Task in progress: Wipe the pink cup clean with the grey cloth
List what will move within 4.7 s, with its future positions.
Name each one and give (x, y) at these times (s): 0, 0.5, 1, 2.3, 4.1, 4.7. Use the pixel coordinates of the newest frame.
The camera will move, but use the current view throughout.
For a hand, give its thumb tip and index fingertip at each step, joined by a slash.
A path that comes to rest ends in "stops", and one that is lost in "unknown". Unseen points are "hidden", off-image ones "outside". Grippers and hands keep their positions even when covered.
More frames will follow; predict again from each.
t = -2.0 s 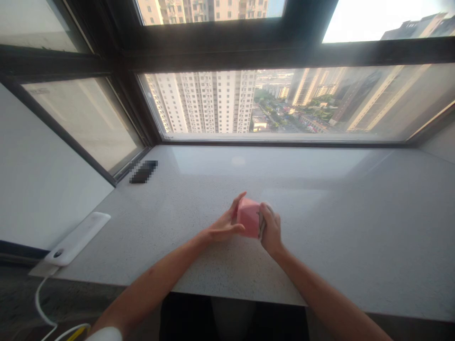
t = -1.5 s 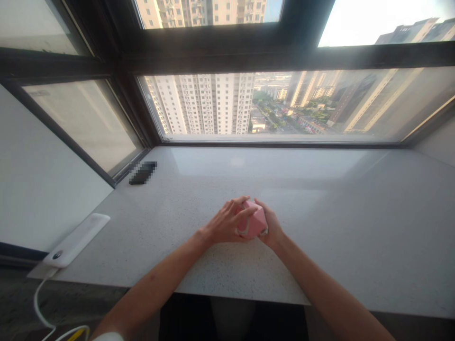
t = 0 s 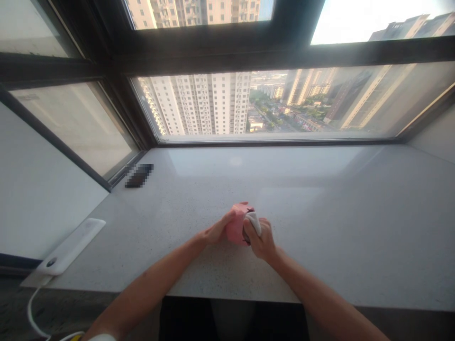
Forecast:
pink faceted cup: (237, 226) (246, 223) (236, 224) stops
light grey cloth: (254, 223) (257, 223) (263, 221) (242, 209) (244, 204) (247, 207)
left hand: (234, 212)/(247, 204) (253, 245)/(246, 203) (230, 209)/(254, 212) (247, 212)/(243, 203) (251, 215)/(248, 202) (241, 224)/(248, 211)
right hand: (244, 222)/(252, 239) (254, 202)/(250, 215) (270, 218)/(267, 222) (246, 230)/(233, 209) (252, 222)/(238, 202) (249, 217)/(242, 199)

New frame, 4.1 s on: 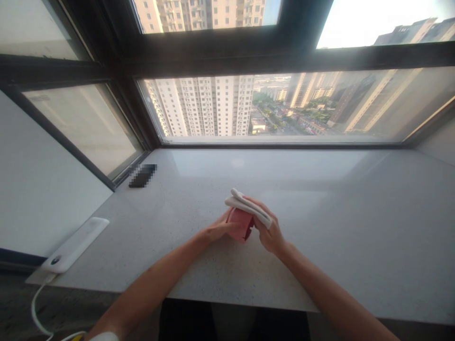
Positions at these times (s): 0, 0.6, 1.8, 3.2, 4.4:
pink faceted cup: (240, 224) (241, 227) (245, 241) hidden (239, 242)
light grey cloth: (248, 207) (251, 211) (244, 224) (240, 230) (243, 226)
left hand: (254, 218)/(251, 204) (244, 227)/(251, 214) (247, 220)/(247, 211) (251, 218)/(248, 208) (246, 212)/(242, 204)
right hand: (256, 226)/(242, 205) (252, 220)/(246, 202) (254, 237)/(237, 218) (249, 255)/(231, 228) (250, 256)/(235, 225)

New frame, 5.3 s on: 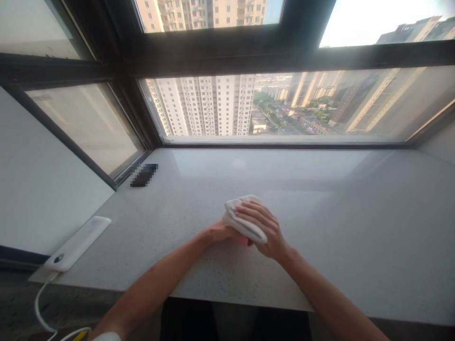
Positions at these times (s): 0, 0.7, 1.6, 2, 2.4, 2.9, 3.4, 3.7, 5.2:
pink faceted cup: (243, 239) (245, 227) (243, 238) (243, 242) (245, 237) (247, 232) hidden hidden (244, 240)
light grey cloth: (244, 219) (252, 205) (248, 222) (245, 222) (244, 226) (253, 208) (239, 242) (242, 229) (249, 222)
left hand: (252, 225)/(250, 213) (250, 235)/(255, 219) (249, 243)/(250, 230) (259, 222)/(253, 206) (256, 219)/(252, 208) (253, 243)/(258, 220) (247, 224)/(243, 218) (261, 219)/(256, 209) (258, 226)/(258, 215)
right hand: (252, 232)/(237, 214) (258, 212)/(245, 204) (256, 233)/(247, 218) (252, 239)/(243, 216) (251, 248)/(237, 225) (261, 210)/(247, 206) (242, 273)/(225, 242) (247, 253)/(234, 228) (262, 233)/(243, 215)

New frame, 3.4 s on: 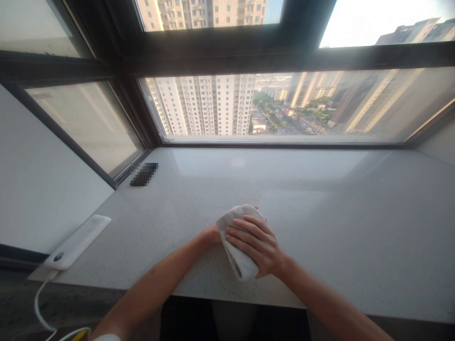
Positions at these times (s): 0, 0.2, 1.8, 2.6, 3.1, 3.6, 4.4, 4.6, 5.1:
pink faceted cup: hidden hidden (245, 239) (249, 228) (249, 226) (246, 234) (249, 227) (242, 243) (246, 227)
light grey cloth: (240, 240) (244, 227) (250, 221) (257, 206) (263, 203) (249, 216) (254, 209) (247, 226) (254, 209)
left hand: (248, 223)/(244, 216) (262, 218)/(257, 207) (259, 225)/(259, 214) (255, 237)/(257, 220) (254, 235)/(258, 217) (253, 242)/(252, 235) (256, 236)/(257, 226) (256, 234)/(254, 223) (258, 227)/(256, 224)
right hand: (244, 270)/(227, 240) (249, 251)/(235, 227) (264, 231)/(244, 214) (266, 206)/(264, 221) (268, 209)/(259, 200) (257, 222)/(250, 207) (264, 214)/(249, 203) (257, 243)/(242, 218) (263, 224)/(251, 204)

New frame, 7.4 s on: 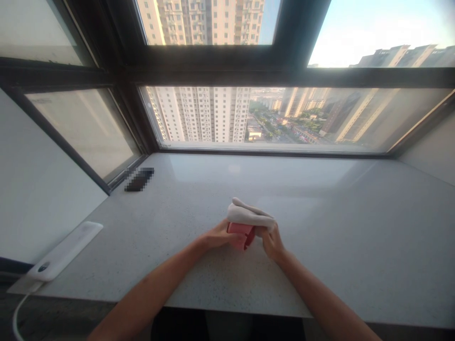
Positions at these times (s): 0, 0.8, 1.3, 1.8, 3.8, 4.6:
pink faceted cup: (241, 235) (237, 249) (239, 245) (242, 232) stops
light grey cloth: (250, 214) (240, 229) (238, 224) (251, 209) stops
left hand: (246, 238)/(250, 230) (255, 224)/(245, 209) (249, 228)/(245, 217) (249, 239)/(245, 223) (248, 235)/(250, 224) (242, 232)/(247, 221)
right hand: (256, 222)/(246, 211) (244, 254)/(236, 227) (248, 234)/(239, 219) (257, 221)/(246, 212) (258, 218)/(245, 218) (256, 215)/(251, 226)

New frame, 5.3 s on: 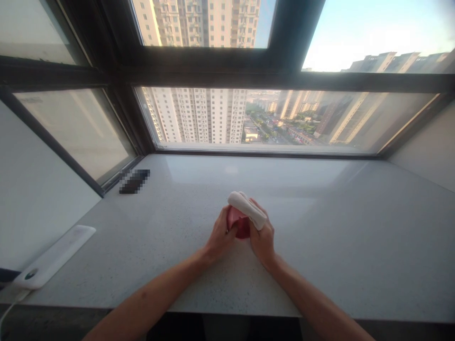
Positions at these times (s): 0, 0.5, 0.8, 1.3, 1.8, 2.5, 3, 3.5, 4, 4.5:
pink faceted cup: (239, 223) (234, 242) (232, 238) hidden hidden (228, 238) (233, 240) (240, 243) hidden hidden
light grey cloth: (247, 209) (236, 225) (234, 220) (221, 223) (234, 223) (231, 221) (236, 218) (240, 225) (232, 219) (223, 219)
left hand: (238, 225)/(236, 207) (234, 230)/(228, 234) (232, 221)/(227, 227) (225, 211)/(226, 211) (232, 213)/(233, 215) (228, 213)/(229, 216) (234, 214)/(235, 212) (241, 226)/(241, 224) (230, 213)/(230, 210) unknown
right hand: (250, 218)/(249, 203) (243, 239)/(232, 220) (240, 231)/(231, 215) (229, 239)/(215, 224) (236, 237)/(227, 218) (239, 231)/(230, 213) (236, 228)/(235, 211) (242, 227)/(233, 222) (236, 230)/(228, 212) (230, 235)/(218, 217)

